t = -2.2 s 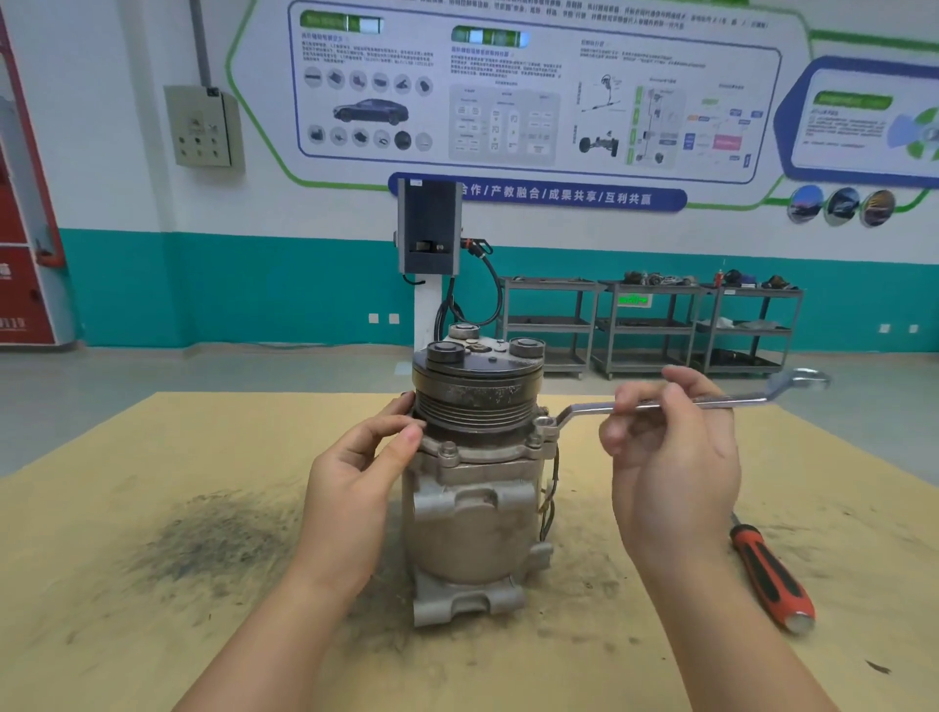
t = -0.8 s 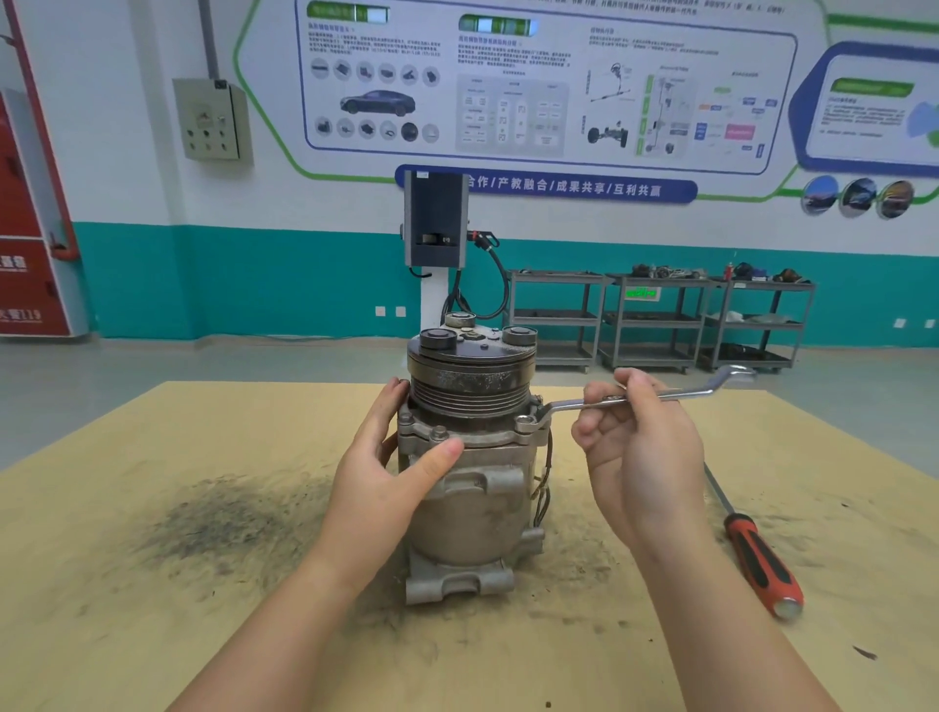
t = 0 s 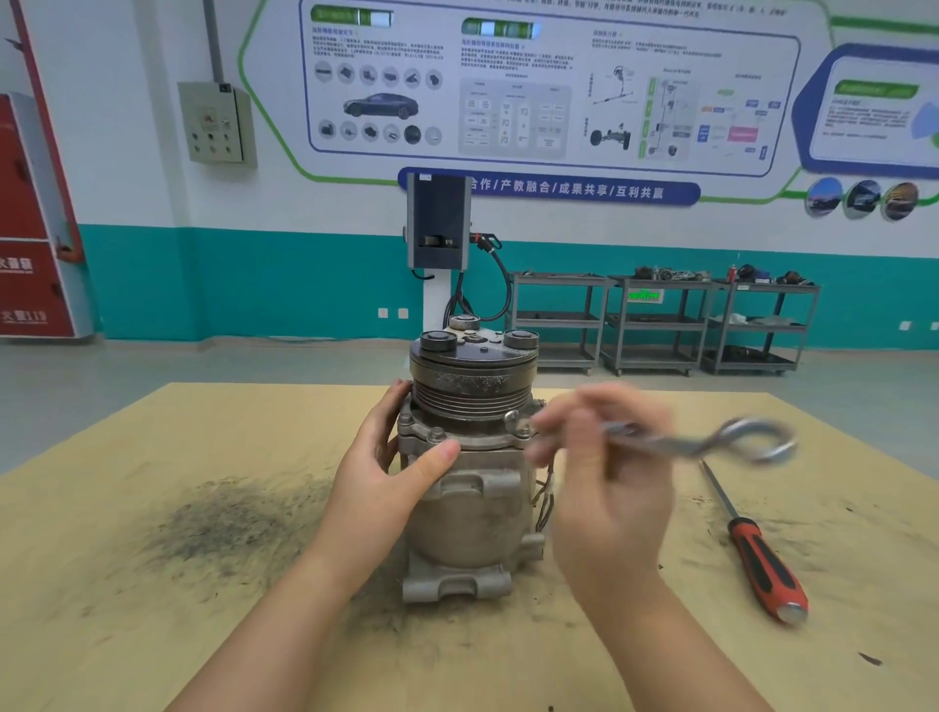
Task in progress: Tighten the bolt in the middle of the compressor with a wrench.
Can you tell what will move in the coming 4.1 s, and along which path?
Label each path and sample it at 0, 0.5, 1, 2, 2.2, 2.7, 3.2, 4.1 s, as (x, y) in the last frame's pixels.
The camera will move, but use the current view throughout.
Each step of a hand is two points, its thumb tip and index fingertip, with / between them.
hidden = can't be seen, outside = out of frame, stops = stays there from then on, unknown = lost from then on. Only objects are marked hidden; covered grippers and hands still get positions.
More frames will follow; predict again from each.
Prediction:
silver offset ring wrench: (624, 436) (586, 401) (633, 403) (617, 400) (588, 463) (639, 407) (622, 448) (642, 420)
left hand: (453, 451)/(412, 379) (444, 443)/(408, 380) (437, 434)/(415, 382) (441, 437)/(417, 381) (443, 440)/(419, 381) (439, 435)/(417, 379) (442, 426)/(423, 384) (445, 425)/(422, 383)
right hand: (579, 399)/(565, 395) (582, 386)/(576, 382) (631, 380)/(614, 388) (613, 383)/(592, 373) (539, 424)/(516, 427) (644, 386)/(607, 385) (581, 409)/(541, 420) (624, 388)/(589, 403)

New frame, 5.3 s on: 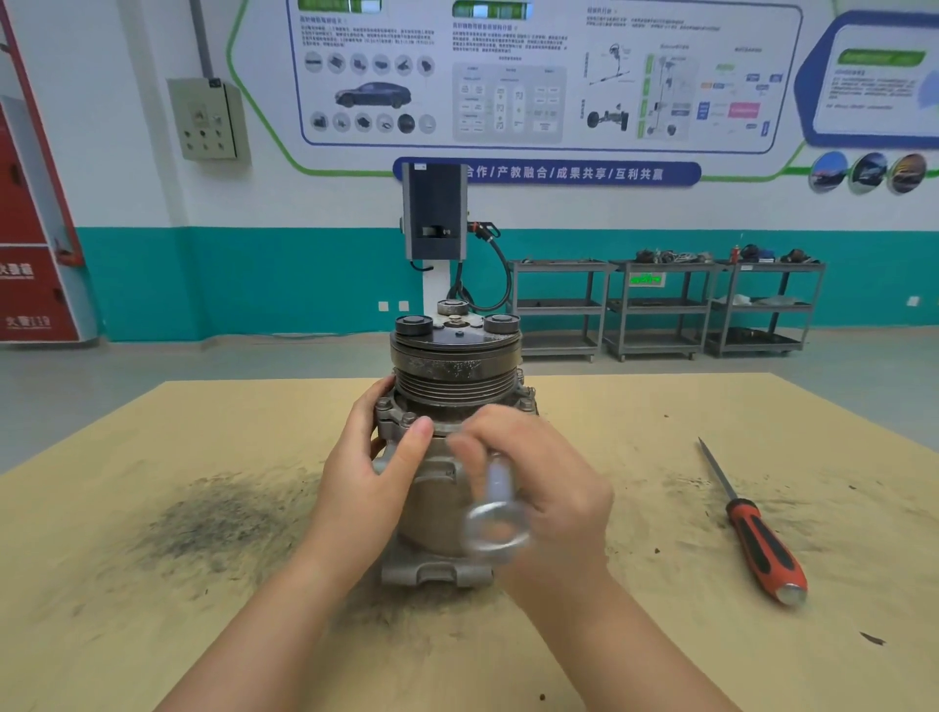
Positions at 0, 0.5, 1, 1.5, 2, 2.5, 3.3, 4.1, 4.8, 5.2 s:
silver offset ring wrench: (499, 477) (609, 394) (603, 386) (577, 457) (673, 384) (580, 386) (559, 385) (509, 492) (575, 390) (521, 472)
left hand: (426, 424)/(407, 372) (426, 414)/(399, 369) (425, 412)/(403, 369) (427, 414)/(404, 369) (430, 411)/(418, 392) (390, 399)/(383, 401) (455, 418)/(435, 402) (457, 453)/(372, 366) (455, 453)/(372, 379) (453, 454)/(376, 382)
right hand: (462, 431)/(456, 432) (589, 374)/(600, 353) (594, 365)/(623, 342) (534, 413)/(508, 421) (677, 359)/(654, 358) (585, 361)/(561, 367) (560, 361)/(542, 367) (468, 440)/(454, 441) (574, 367)/(554, 365) (469, 426)/(447, 428)

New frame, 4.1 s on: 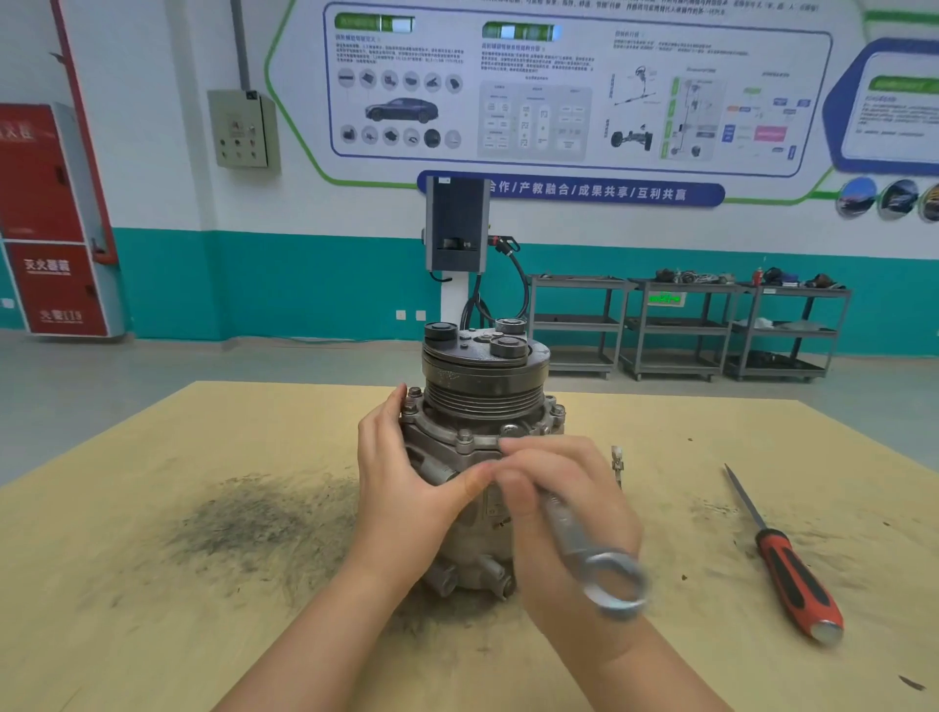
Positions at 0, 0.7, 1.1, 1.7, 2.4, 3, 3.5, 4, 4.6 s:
silver offset ring wrench: (555, 511) (611, 411) (566, 492) (632, 413) (607, 422) (605, 474) (703, 412) (617, 414) (611, 454)
metal compressor with pulley: (481, 458) (482, 459) (482, 458) (483, 460) (484, 459) (484, 459) (483, 459) (461, 456) (460, 456)
left hand: (492, 468)/(408, 378) (491, 468)/(408, 391) (488, 469)/(412, 394) (495, 461)/(413, 394) (491, 464)/(408, 394) (499, 462)/(411, 395) (479, 454)/(410, 387) (427, 429)/(408, 386) (437, 419)/(411, 377)
right hand: (516, 458)/(499, 457) (611, 389)/(591, 385) (517, 444)/(492, 444) (624, 387)/(610, 386) (610, 398)/(591, 399) (549, 428)/(525, 435) (687, 388)/(687, 375) (606, 388)/(591, 385) (568, 413)/(542, 407)

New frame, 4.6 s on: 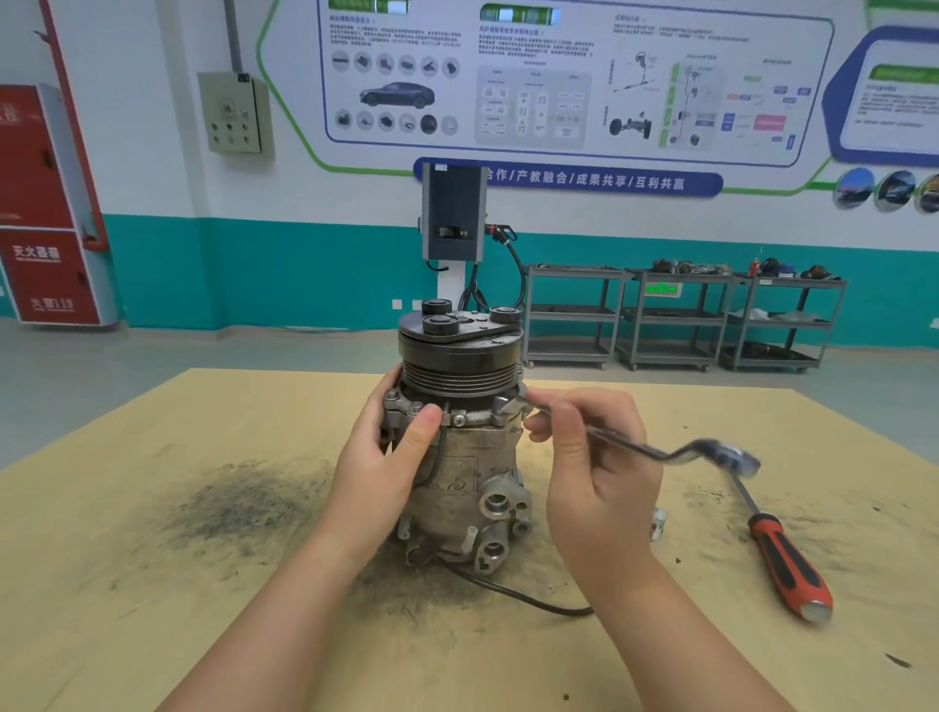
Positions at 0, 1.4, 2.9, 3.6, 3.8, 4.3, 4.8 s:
silver offset ring wrench: (609, 436) (606, 388) (613, 391) (565, 460) (588, 447) (576, 411) (694, 404)
left hand: (434, 403)/(408, 362) (440, 402)/(415, 365) (430, 408)/(423, 409) (426, 407)/(432, 405) (425, 404)/(428, 414) (422, 406)/(431, 411) (537, 428)/(382, 362)
right hand: (566, 396)/(540, 390) (596, 369)/(598, 360) (610, 367)/(593, 374) (529, 418)/(509, 407) (558, 406)/(527, 396) (562, 395)/(538, 389) (695, 389)/(678, 385)

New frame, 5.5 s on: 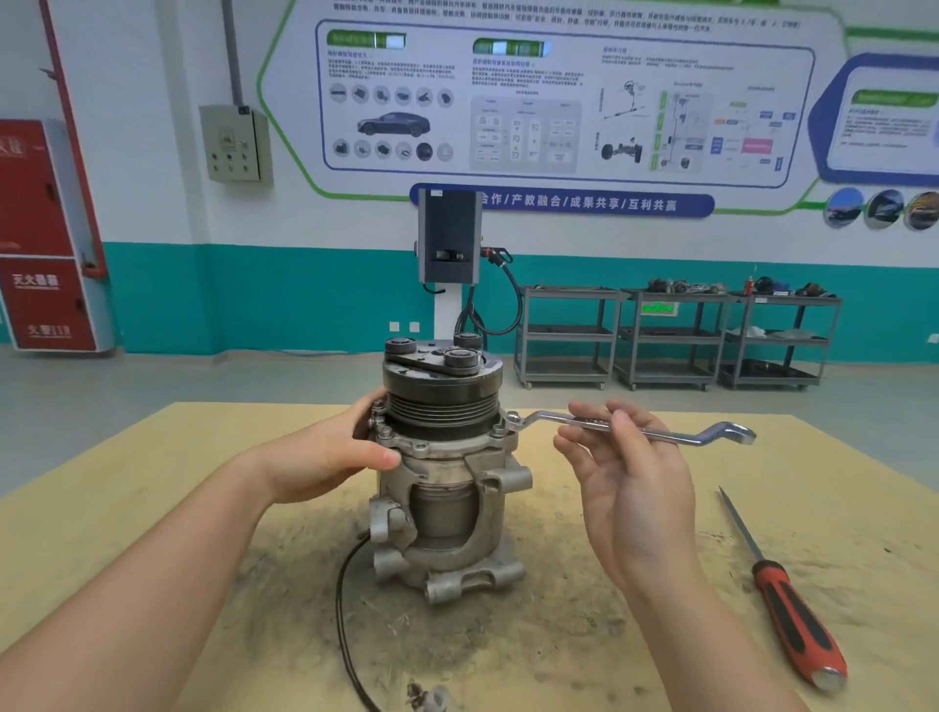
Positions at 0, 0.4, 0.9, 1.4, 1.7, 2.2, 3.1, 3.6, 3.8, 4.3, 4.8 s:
silver offset ring wrench: (624, 429) (596, 411) (581, 495) (460, 458) (586, 395) (598, 434) (584, 397) (597, 418) (535, 490) (584, 376) (570, 407)
left hand: (409, 478)/(419, 401) (441, 471)/(406, 392) (434, 443)/(376, 378) (433, 442)/(399, 391) (435, 468)/(371, 403) (418, 464)/(402, 414) (419, 461)/(386, 418) (417, 458)/(385, 417) (418, 458)/(385, 422) (418, 456)/(388, 418) (427, 462)/(384, 419)
right hand: (613, 414)/(605, 404) (585, 401)/(578, 386) (546, 451)/(525, 452) (446, 419)/(437, 419) (576, 384)/(586, 357) (582, 406)/(570, 408) (578, 385)/(580, 368) (591, 388)/(582, 395) (489, 445)/(479, 451) (559, 365)/(553, 349) (560, 402)/(557, 391)

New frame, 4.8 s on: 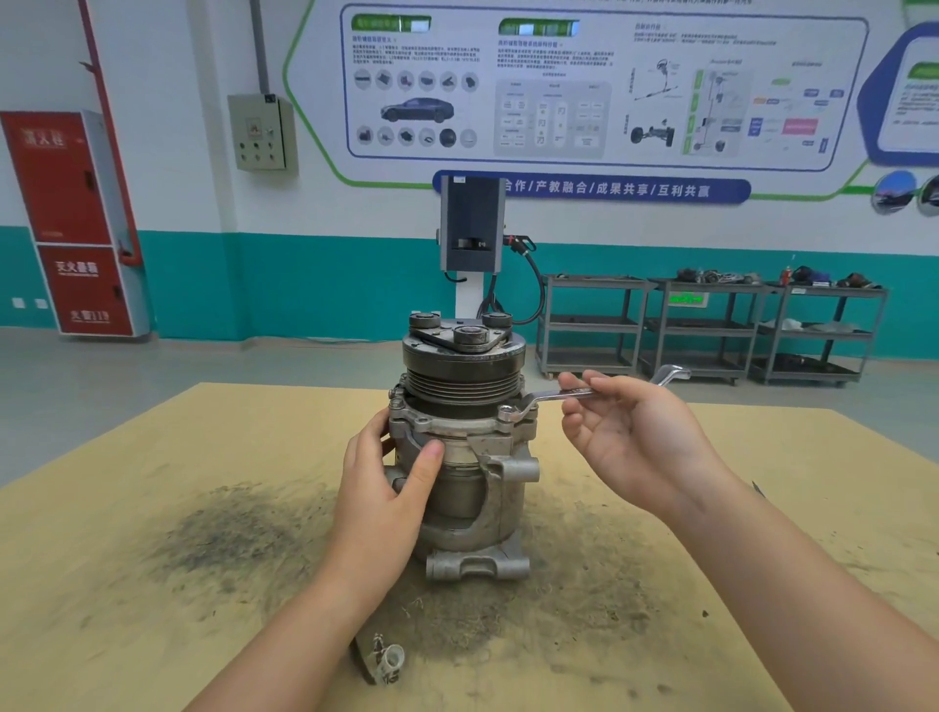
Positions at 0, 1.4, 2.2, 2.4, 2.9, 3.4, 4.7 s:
silver offset ring wrench: (594, 391) (663, 416) (667, 419) (658, 420) (662, 508) (719, 445) (713, 422)
metal compressor with pulley: (462, 446) (473, 457) (497, 465) stops
left hand: (442, 443)/(399, 400) (431, 509)/(437, 463) (454, 518)/(459, 469) (466, 520)/(462, 469) (487, 513)/(456, 468) (485, 512)/(456, 459) (433, 413)/(435, 413)
right hand: (583, 385)/(581, 373) (664, 397)/(657, 387) (668, 392)/(647, 399) (660, 396)/(645, 400) (624, 438)/(587, 463) (685, 392)/(669, 388) (705, 392)/(687, 389)

